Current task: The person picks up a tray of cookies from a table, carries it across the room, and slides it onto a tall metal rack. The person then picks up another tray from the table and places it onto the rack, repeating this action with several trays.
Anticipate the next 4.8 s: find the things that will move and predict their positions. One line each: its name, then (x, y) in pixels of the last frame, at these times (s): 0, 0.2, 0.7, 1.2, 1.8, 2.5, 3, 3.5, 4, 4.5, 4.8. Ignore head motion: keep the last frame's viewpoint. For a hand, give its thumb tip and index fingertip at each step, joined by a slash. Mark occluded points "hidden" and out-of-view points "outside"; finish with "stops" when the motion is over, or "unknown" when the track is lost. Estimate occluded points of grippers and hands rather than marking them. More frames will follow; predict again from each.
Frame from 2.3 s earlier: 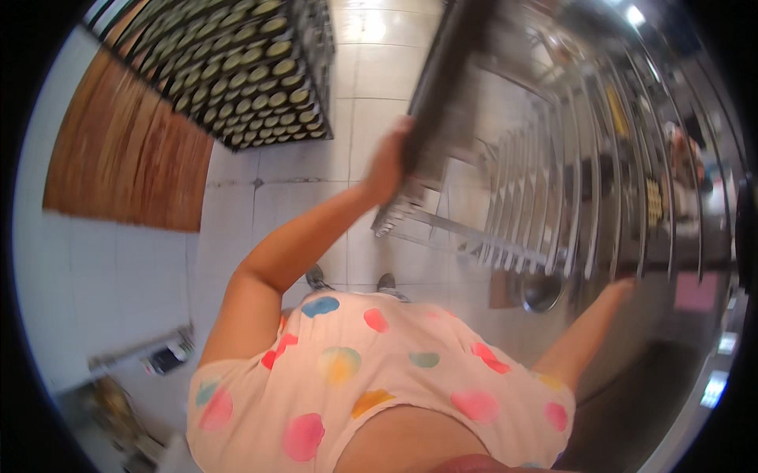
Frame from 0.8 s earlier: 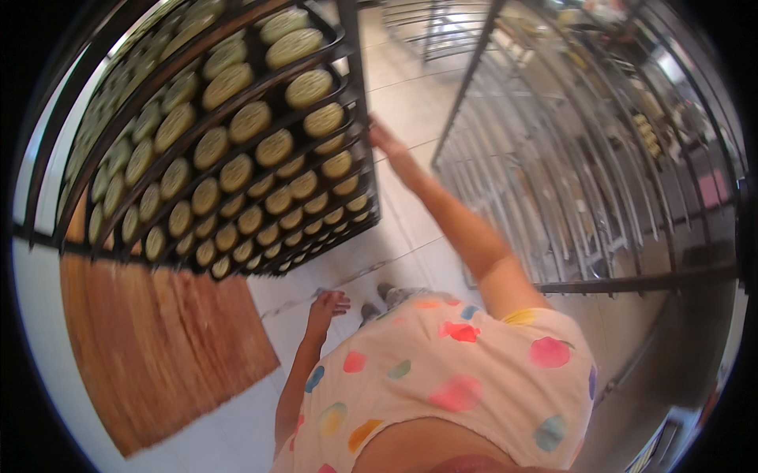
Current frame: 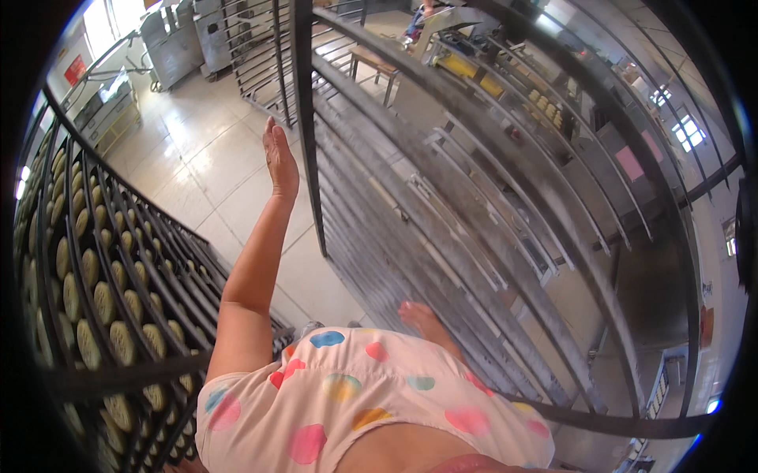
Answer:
empty tall metal rack: (497, 225) (489, 207) (512, 203) (510, 195) (510, 180) stops
left hand: (283, 129)/(283, 120) (317, 114)/(309, 107) (348, 114)/(358, 97) (340, 90)/(351, 89) (340, 34)/(342, 34) (339, 9)/(329, 9) (348, 13)/(339, 13) stops
right hand: (405, 303)/(401, 301) (401, 292)/(398, 291) (375, 243)/(378, 243) (348, 222)/(353, 224) (339, 156)/(344, 158) (401, 114)/(400, 117) (402, 107)/(400, 109) (405, 98)/(402, 101) (407, 104)/(405, 105) (404, 104)/(402, 105) (404, 98)/(402, 100)

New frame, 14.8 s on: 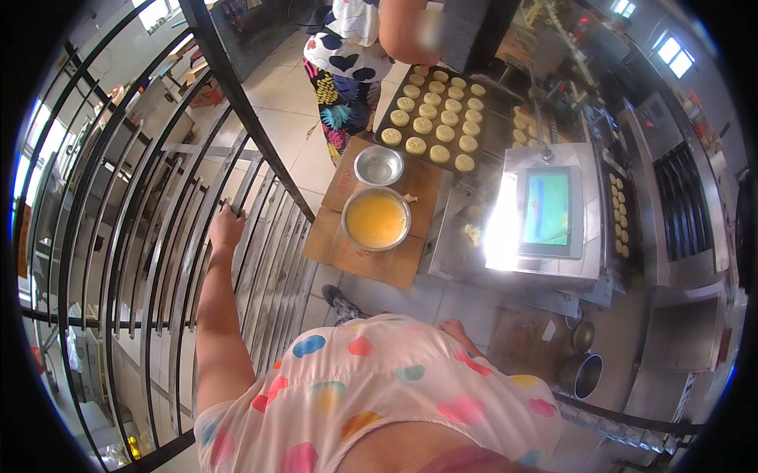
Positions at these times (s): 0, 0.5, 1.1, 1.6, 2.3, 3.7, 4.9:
left hand: (243, 211)/(232, 213) (244, 210)/(232, 214) (243, 210)/(232, 212) (243, 210)/(232, 213) (244, 209)/(233, 212) (246, 210)/(232, 211) (231, 250)/(219, 257)

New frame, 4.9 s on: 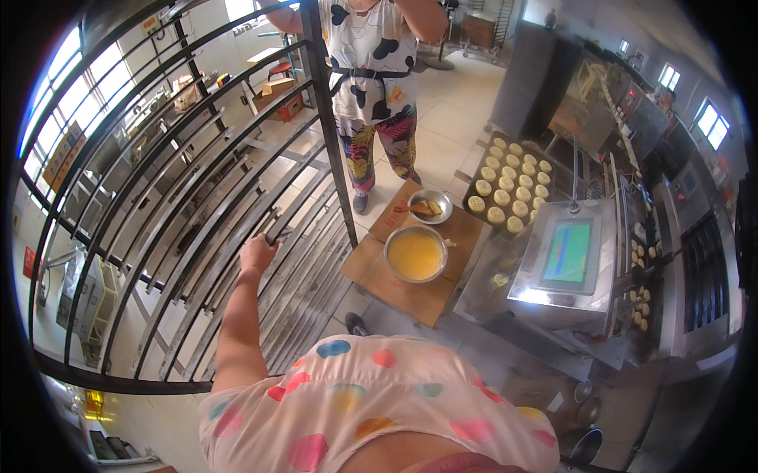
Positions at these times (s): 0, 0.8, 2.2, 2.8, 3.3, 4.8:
left hand: (279, 242)/(265, 246) (278, 243)/(265, 245) (275, 242)/(262, 240) (345, 332)/(349, 319) (335, 354)/(334, 345) outside
right hand: (455, 364)/(456, 368) (453, 373)/(454, 372) (458, 385)/(457, 387) (425, 410)/(422, 409) (369, 466)/(367, 467) outside

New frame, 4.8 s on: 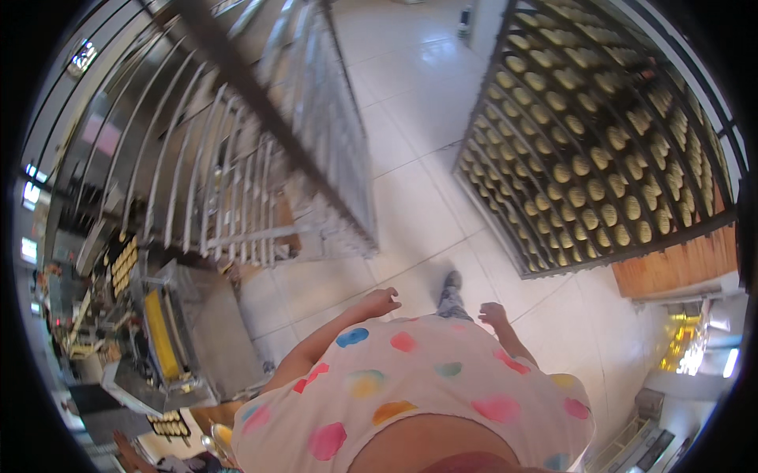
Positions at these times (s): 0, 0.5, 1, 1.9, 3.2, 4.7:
tall dark rack loaded with cookie trays: (586, 154) (586, 154) (586, 154) (586, 154) (539, 146) (568, 100)
left hand: (400, 305)/(395, 296) (430, 219)/(424, 216) (415, 132)/(409, 134) (467, 41)/(465, 44) unknown
right hand: (483, 310)/(482, 309) (527, 233)/(523, 233) (510, 189)/(507, 190) (470, 155)/(470, 158) (509, 97)/(508, 103) outside/(449, 2)

